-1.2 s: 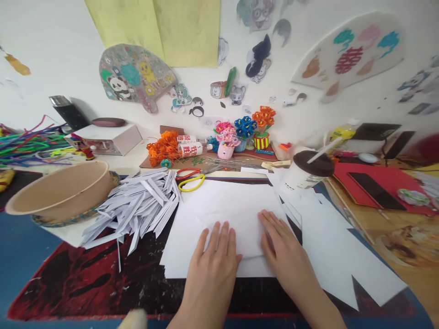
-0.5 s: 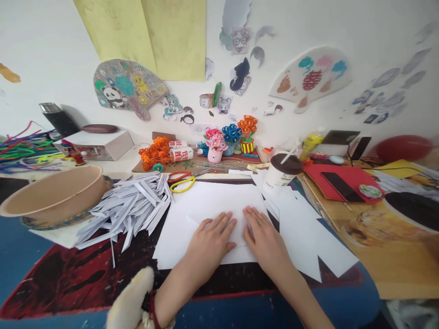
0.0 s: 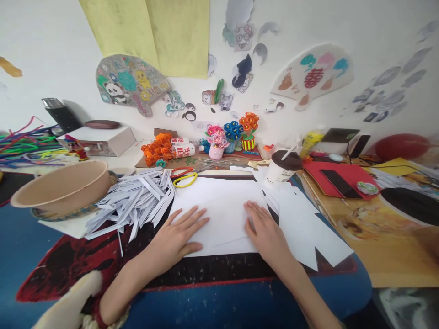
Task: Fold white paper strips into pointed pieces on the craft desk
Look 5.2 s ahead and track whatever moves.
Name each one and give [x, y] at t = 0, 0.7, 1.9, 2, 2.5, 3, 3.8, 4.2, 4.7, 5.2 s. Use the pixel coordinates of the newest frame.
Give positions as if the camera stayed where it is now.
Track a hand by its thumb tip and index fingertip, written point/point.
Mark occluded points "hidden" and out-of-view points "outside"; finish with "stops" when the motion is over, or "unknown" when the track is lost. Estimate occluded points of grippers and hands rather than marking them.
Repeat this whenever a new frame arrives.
small rectangular white paper sheet: [224, 225] [230, 221] [214, 195] [214, 197] [218, 201] [219, 209] [219, 219] [221, 215] [220, 214] [221, 208]
left hand: [201, 245]/[211, 221] [225, 239]/[230, 228] [217, 174]/[214, 176] [218, 175]/[215, 177] [221, 179]/[219, 180] [213, 173]/[210, 181] [206, 173]/[201, 186] [209, 177]/[204, 191] [211, 180]/[202, 194] [214, 182]/[207, 194]
right hand: [250, 220]/[244, 205] [251, 211]/[243, 205] [231, 175]/[225, 180] [233, 170]/[229, 175] [240, 170]/[238, 173] [237, 174]/[236, 178] [234, 179]/[233, 183] [237, 177]/[236, 182] [237, 178]/[236, 182] [241, 175]/[240, 178]

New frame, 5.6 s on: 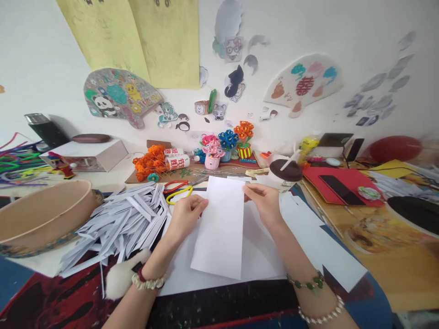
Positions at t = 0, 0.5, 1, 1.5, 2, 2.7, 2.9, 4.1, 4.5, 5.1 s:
small rectangular white paper sheet: [222, 225] [228, 207] [229, 202] [229, 201] [221, 183] [218, 197] [213, 215] [221, 235] [222, 237] [226, 239]
left hand: [211, 201]/[205, 212] [216, 210]/[202, 222] [208, 213]/[201, 221] [217, 218]/[210, 222] [210, 204]/[207, 206] [206, 204]/[204, 208] [197, 212]/[192, 218] [215, 217]/[219, 221] [213, 222]/[216, 227] [201, 220]/[202, 225]
right hand: [243, 188]/[242, 189] [253, 182]/[253, 182] [259, 180]/[259, 180] [258, 180]/[259, 182] [226, 215]/[223, 215] [228, 206]/[223, 204] [243, 187]/[239, 184] [225, 215]/[220, 219] [224, 219]/[221, 223] [232, 214]/[230, 216]

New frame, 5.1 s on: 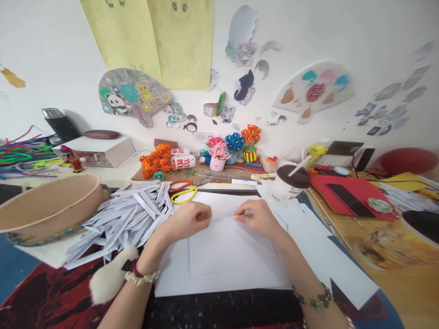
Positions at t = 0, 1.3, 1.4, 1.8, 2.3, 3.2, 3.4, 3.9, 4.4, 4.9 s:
small rectangular white paper sheet: [230, 242] [228, 242] [228, 242] [225, 243] [211, 223] [218, 229] [220, 232] [221, 233] [222, 236] [223, 238]
left hand: [205, 221]/[206, 226] [218, 216]/[221, 220] [219, 216]/[221, 220] [218, 214]/[219, 220] [194, 200]/[195, 205] [212, 203]/[212, 202] [217, 208]/[219, 211] [216, 210]/[218, 212] [218, 214]/[220, 217] [217, 215]/[220, 217]
right hand: [237, 217]/[234, 219] [229, 217]/[226, 218] [228, 217]/[226, 218] [226, 216]/[226, 220] [240, 210]/[240, 214] [234, 206]/[230, 214] [233, 207]/[228, 215] [233, 208]/[229, 216] [226, 212]/[225, 217] [230, 211]/[227, 218]

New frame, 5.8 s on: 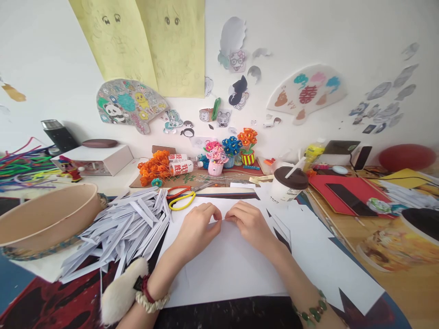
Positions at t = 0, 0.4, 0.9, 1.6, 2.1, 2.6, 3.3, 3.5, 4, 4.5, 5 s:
small rectangular white paper sheet: [223, 245] [224, 246] [224, 247] [224, 248] [225, 248] [228, 245] [233, 242] [237, 237] [235, 230] [228, 227] [223, 215]
left hand: [217, 222]/[219, 224] [215, 220]/[217, 222] [218, 220]/[220, 224] [217, 222]/[221, 225] [217, 222]/[220, 224] [215, 221]/[218, 223] [214, 219]/[215, 222] [210, 218]/[212, 221] [198, 210]/[200, 214] [217, 210]/[216, 207] [216, 207]/[225, 205]
right hand: [231, 214]/[228, 223] [235, 212]/[231, 222] [227, 216]/[225, 225] [229, 216]/[227, 226] [232, 214]/[229, 224] [236, 211]/[233, 221] [242, 207]/[238, 215] [248, 205]/[245, 212] [251, 201]/[248, 209] [235, 209]/[230, 211] [231, 217]/[221, 211]

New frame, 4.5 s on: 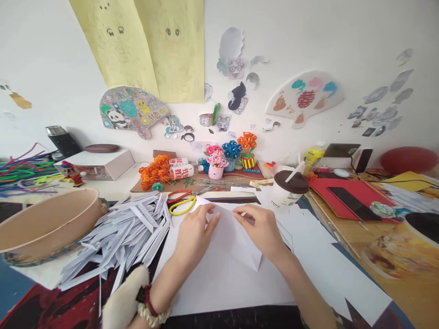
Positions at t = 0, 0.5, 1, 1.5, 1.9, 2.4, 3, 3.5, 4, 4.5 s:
small rectangular white paper sheet: [228, 232] [224, 220] [216, 266] [220, 261] [220, 263] [220, 262] [223, 261] [225, 260] [227, 258] [230, 255]
left hand: [217, 215]/[216, 212] [216, 213]/[226, 210] [216, 238]/[222, 242] [222, 228]/[225, 231] [221, 229]/[225, 233] [221, 230]/[225, 233] [220, 230]/[223, 233] stops
right hand: [235, 214]/[231, 216] [231, 222]/[221, 217] [222, 231]/[218, 229] [230, 227]/[228, 233] [230, 227]/[228, 235] [230, 227]/[229, 234] [232, 226]/[230, 233] [234, 223]/[232, 230] [236, 221]/[234, 228] [239, 219]/[238, 225]

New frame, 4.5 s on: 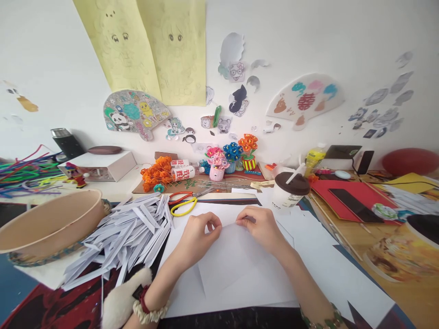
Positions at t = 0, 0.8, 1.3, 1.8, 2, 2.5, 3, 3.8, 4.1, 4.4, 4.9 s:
small rectangular white paper sheet: [231, 256] [234, 253] [238, 246] [232, 230] [226, 246] [228, 254] [237, 244] [236, 237] [228, 237] [229, 251] [232, 260]
left hand: [219, 228]/[221, 233] [219, 229]/[220, 233] [214, 226]/[215, 230] [200, 215]/[200, 220] [212, 221]/[215, 225] [214, 226]/[218, 230] [214, 224]/[216, 229] [202, 208]/[203, 211] [213, 218]/[215, 222] [217, 222]/[220, 226] [218, 232]/[221, 237]
right hand: [240, 220]/[239, 226] [243, 217]/[241, 222] [250, 213]/[248, 218] [258, 208]/[256, 212] [240, 218]/[238, 223] [237, 220]/[236, 227] [248, 211]/[245, 218] [248, 211]/[247, 218] [243, 213]/[238, 215] [226, 225]/[223, 227] [227, 231]/[224, 239]

